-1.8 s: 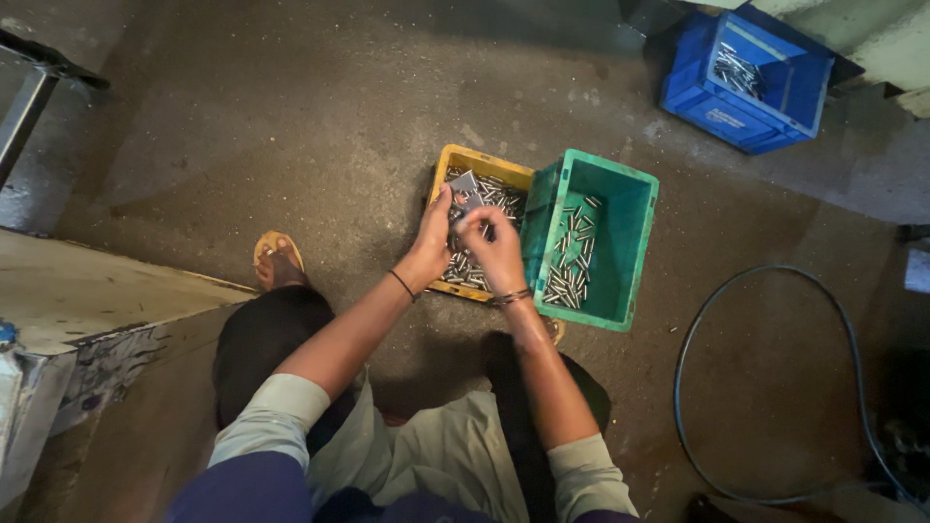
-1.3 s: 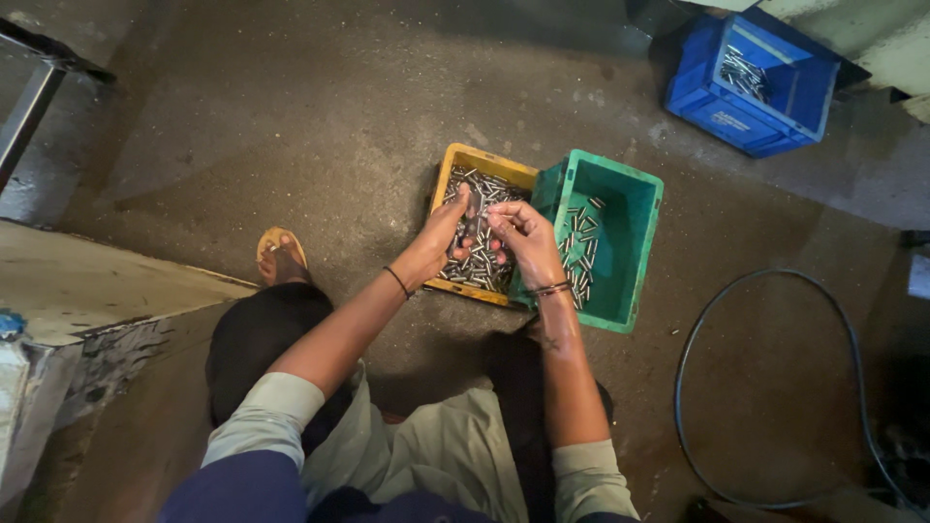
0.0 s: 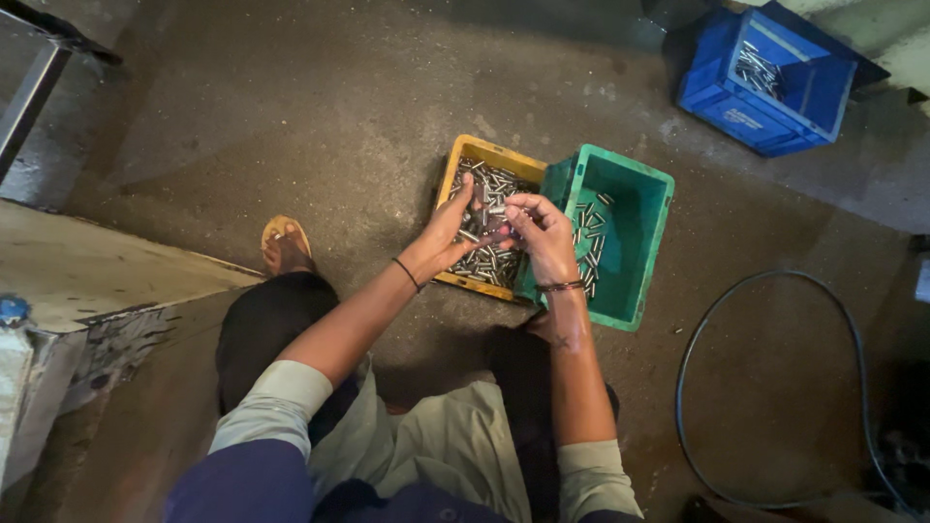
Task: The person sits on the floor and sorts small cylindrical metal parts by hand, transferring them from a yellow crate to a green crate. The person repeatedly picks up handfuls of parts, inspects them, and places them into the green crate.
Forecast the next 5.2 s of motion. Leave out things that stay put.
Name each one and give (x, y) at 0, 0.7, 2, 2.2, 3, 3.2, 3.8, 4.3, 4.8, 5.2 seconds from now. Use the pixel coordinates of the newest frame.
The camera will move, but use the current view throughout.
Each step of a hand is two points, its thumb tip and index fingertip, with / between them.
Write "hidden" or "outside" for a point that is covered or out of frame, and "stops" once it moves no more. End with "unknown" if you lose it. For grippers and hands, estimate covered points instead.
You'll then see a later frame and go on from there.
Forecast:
flat metal snap gauge: (485, 212) (486, 206) (471, 198) (470, 199) (477, 210) (477, 209) (477, 210) (480, 210) (485, 214) (486, 215)
handful of steel pins: (472, 231) (477, 228) (476, 224) (475, 225) (480, 230) (479, 232) (483, 230) (487, 232) stops
left hand: (464, 179)/(480, 200) (469, 174)/(482, 203) (451, 170)/(485, 193) (452, 174)/(493, 191) (463, 177)/(481, 202) (463, 173)/(499, 195) (463, 178)/(480, 198) (468, 174)/(487, 202) (473, 188)/(496, 213) (475, 187)/(493, 214)
right hand: (510, 210)/(509, 201) (512, 203)/(505, 196) (494, 212)/(497, 218) (489, 214)/(495, 219) (513, 206)/(500, 203) (509, 208)/(502, 212) (504, 219)/(503, 208) (506, 213)/(504, 209) (493, 232)/(496, 212) (503, 221)/(504, 211)

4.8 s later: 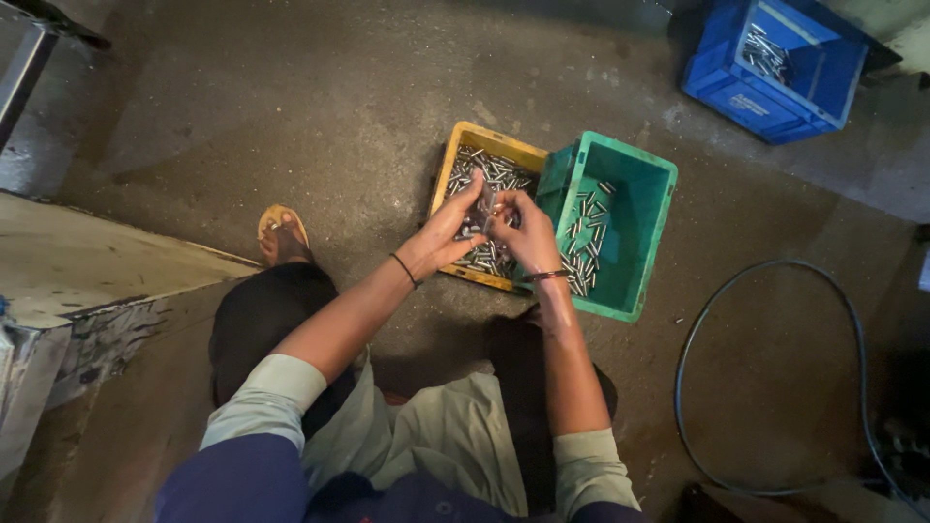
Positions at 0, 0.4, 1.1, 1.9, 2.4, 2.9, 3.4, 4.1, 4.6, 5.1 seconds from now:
flat metal snap gauge: (484, 203) (485, 204) (480, 199) (467, 194) (466, 197) (474, 203) (472, 196) (464, 192) (485, 203) (477, 192)
handful of steel pins: (487, 224) (490, 221) (483, 222) (512, 227) (480, 223) (481, 223) (478, 218) (469, 225) (494, 220) (479, 222)
left hand: (472, 176)/(495, 202) (474, 175)/(492, 203) (465, 167)/(482, 193) (450, 160)/(482, 172) (453, 164)/(490, 180) (462, 174)/(495, 193) (457, 165)/(477, 187) (441, 162)/(488, 178) (470, 175)/(490, 198) (460, 164)/(497, 175)
right hand: (492, 221)/(496, 201) (503, 210)/(503, 199) (498, 208)/(494, 199) (520, 198)/(507, 202) (475, 232)/(479, 217) (492, 212)/(488, 201) (506, 206)/(503, 197) (479, 226)/(470, 219) (498, 205)/(492, 198) (468, 227)/(473, 237)

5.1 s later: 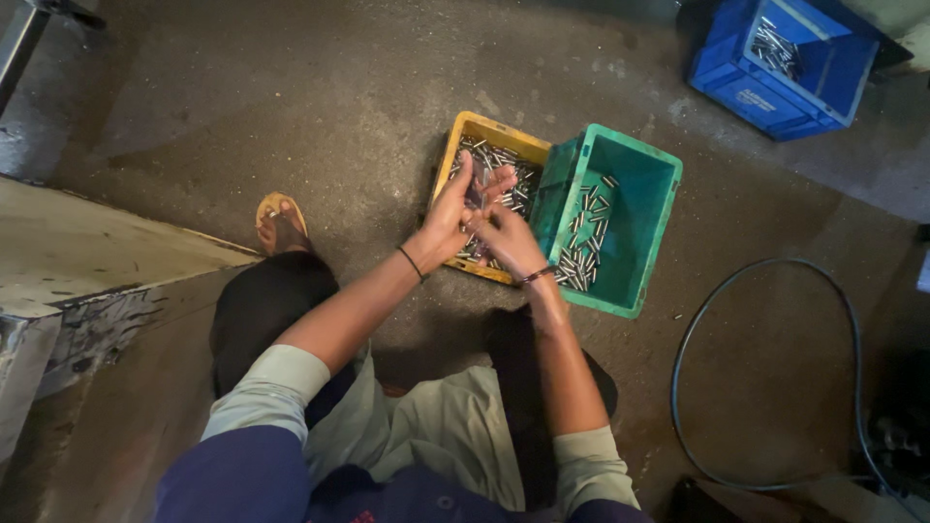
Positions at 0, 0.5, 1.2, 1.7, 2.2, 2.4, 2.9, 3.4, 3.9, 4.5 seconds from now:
flat metal snap gauge: (478, 183) (481, 189) (485, 188) (485, 185) (485, 193) (490, 194) (486, 172) (492, 170) (491, 199) (494, 201)
handful of steel pins: (480, 214) (498, 206) (510, 212) (495, 219) (504, 213) (507, 213) (515, 214) (508, 211) (515, 223) (516, 219)
left hand: (462, 154)/(499, 167) (466, 155)/(507, 179) (471, 156)/(510, 178) (462, 164)/(500, 174) (471, 163)/(493, 182) (473, 167)/(498, 186) (459, 159)/(498, 167) (459, 162)/(485, 178) (474, 168)/(495, 195) (479, 169)/(495, 196)
right hand: (469, 219)/(473, 229) (504, 198)/(499, 190) (519, 184)/(505, 185) (469, 217)/(479, 205) (507, 195)/(498, 187) (511, 195)/(501, 187) (526, 181)/(512, 194) (486, 207)/(489, 202) (507, 209)/(500, 195) (515, 209)/(506, 198)

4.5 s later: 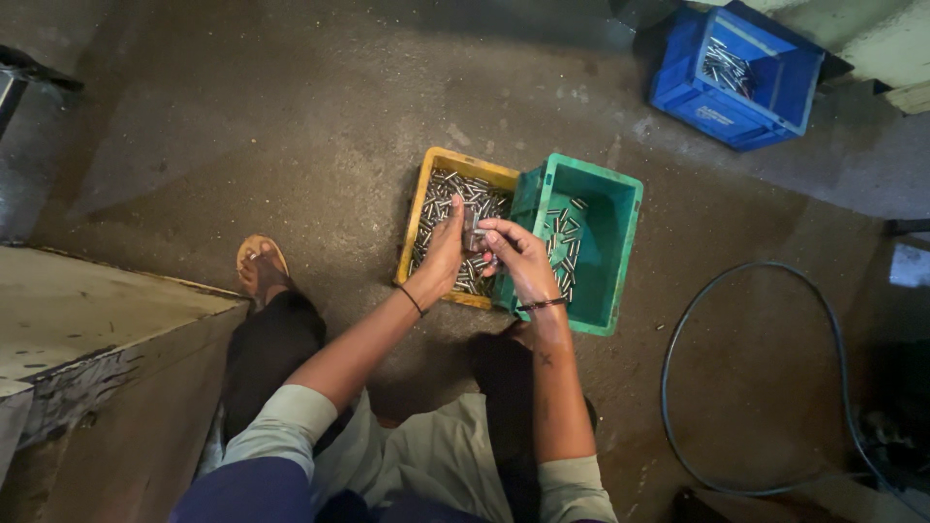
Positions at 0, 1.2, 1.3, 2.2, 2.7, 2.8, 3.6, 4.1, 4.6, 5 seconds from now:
flat metal snap gauge: (471, 228) (469, 246) (469, 248) (453, 251) (457, 250) (458, 251) stops
left hand: (454, 200)/(472, 224) (457, 216)/(467, 242) (456, 219)/(465, 243) (441, 224)/(449, 249) (444, 224)/(454, 247) (445, 222)/(453, 247) (446, 224)/(453, 248) stops
right hand: (490, 236)/(481, 225) (547, 231)/(557, 213) (535, 229)/(557, 201) (509, 263)/(518, 234) (501, 295)/(504, 258) (502, 300)/(505, 260) (504, 289)/(503, 260) (507, 279)/(510, 259) (515, 277)/(522, 254) (514, 254)/(522, 235)

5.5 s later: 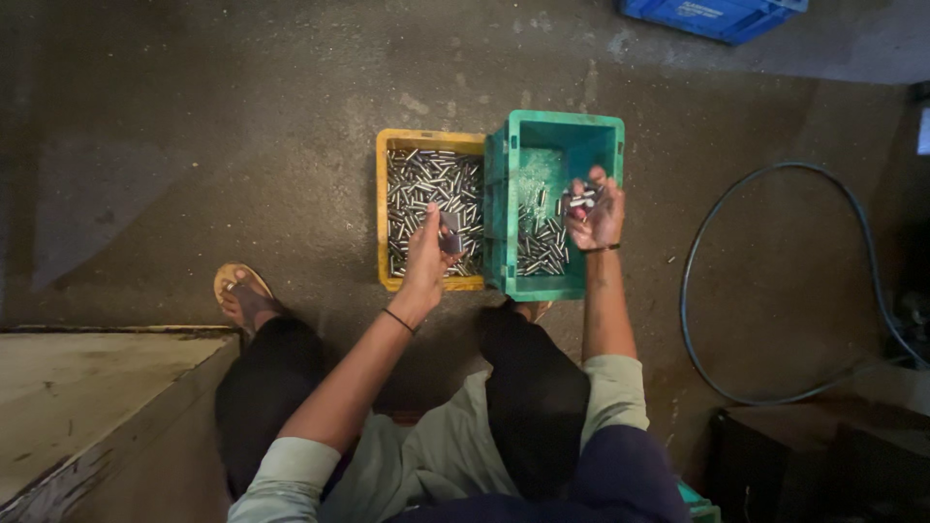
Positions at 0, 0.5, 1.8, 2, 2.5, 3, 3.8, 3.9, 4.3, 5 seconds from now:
flat metal snap gauge: (449, 231) (466, 203) (467, 194) (469, 195) (475, 203) (459, 180) (470, 205) (463, 192) (457, 182) (450, 194)
handful of steel pins: (584, 199) (557, 196) (453, 221) (454, 221) (455, 230) (453, 219) (455, 229) (453, 221) (451, 216) (441, 224)
left hand: (430, 209)/(440, 233) (435, 202)/(455, 208) (445, 179)/(458, 201) (444, 177)/(458, 200) (450, 181)/(464, 206) (431, 173)/(450, 190) (446, 175)/(461, 203) (435, 172)/(455, 197) (430, 174)/(448, 191) (425, 164)/(449, 191)
right hand: (612, 171)/(594, 169) (579, 156)/(561, 170) (482, 206)/(479, 196) (497, 202)/(491, 193) (487, 203)/(482, 194) (446, 233)/(452, 209) (482, 206)/(480, 199) (502, 196)/(491, 194) (448, 227)/(466, 214) (467, 201)/(464, 191)

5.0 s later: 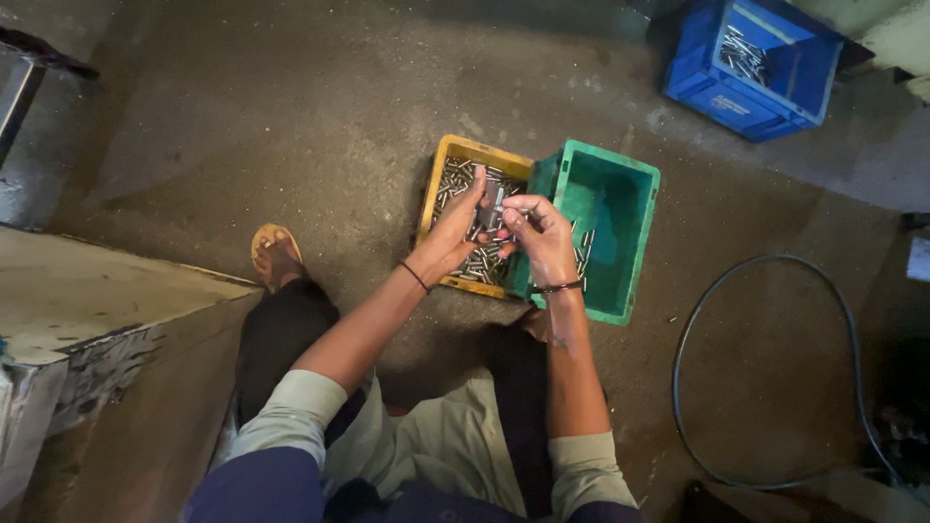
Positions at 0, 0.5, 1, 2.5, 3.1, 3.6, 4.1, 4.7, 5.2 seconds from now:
flat metal snap gauge: (491, 203) (483, 208) (479, 184) (467, 200) (464, 198) (473, 206) (480, 208) (465, 196) (474, 206)
handful of steel pins: (477, 230) (470, 233) (465, 218) (460, 224) (458, 222) (464, 229) (468, 230) (462, 220) (467, 229)
left hand: (476, 171)/(490, 202) (470, 176)/(486, 204) (457, 179)/(470, 192) (448, 167)/(462, 192) (442, 162)/(464, 187) (457, 173)/(474, 199) (466, 175)/(483, 207) (443, 164)/(488, 188) (458, 170)/(481, 198)
right hand: (508, 212)/(505, 203) (498, 212)/(494, 204) (464, 222)/(473, 216) (516, 204)/(504, 206) (476, 223)/(477, 223) (491, 216)/(484, 205) (494, 208)/(486, 205) (475, 220)/(476, 219) (488, 212)/(485, 203)

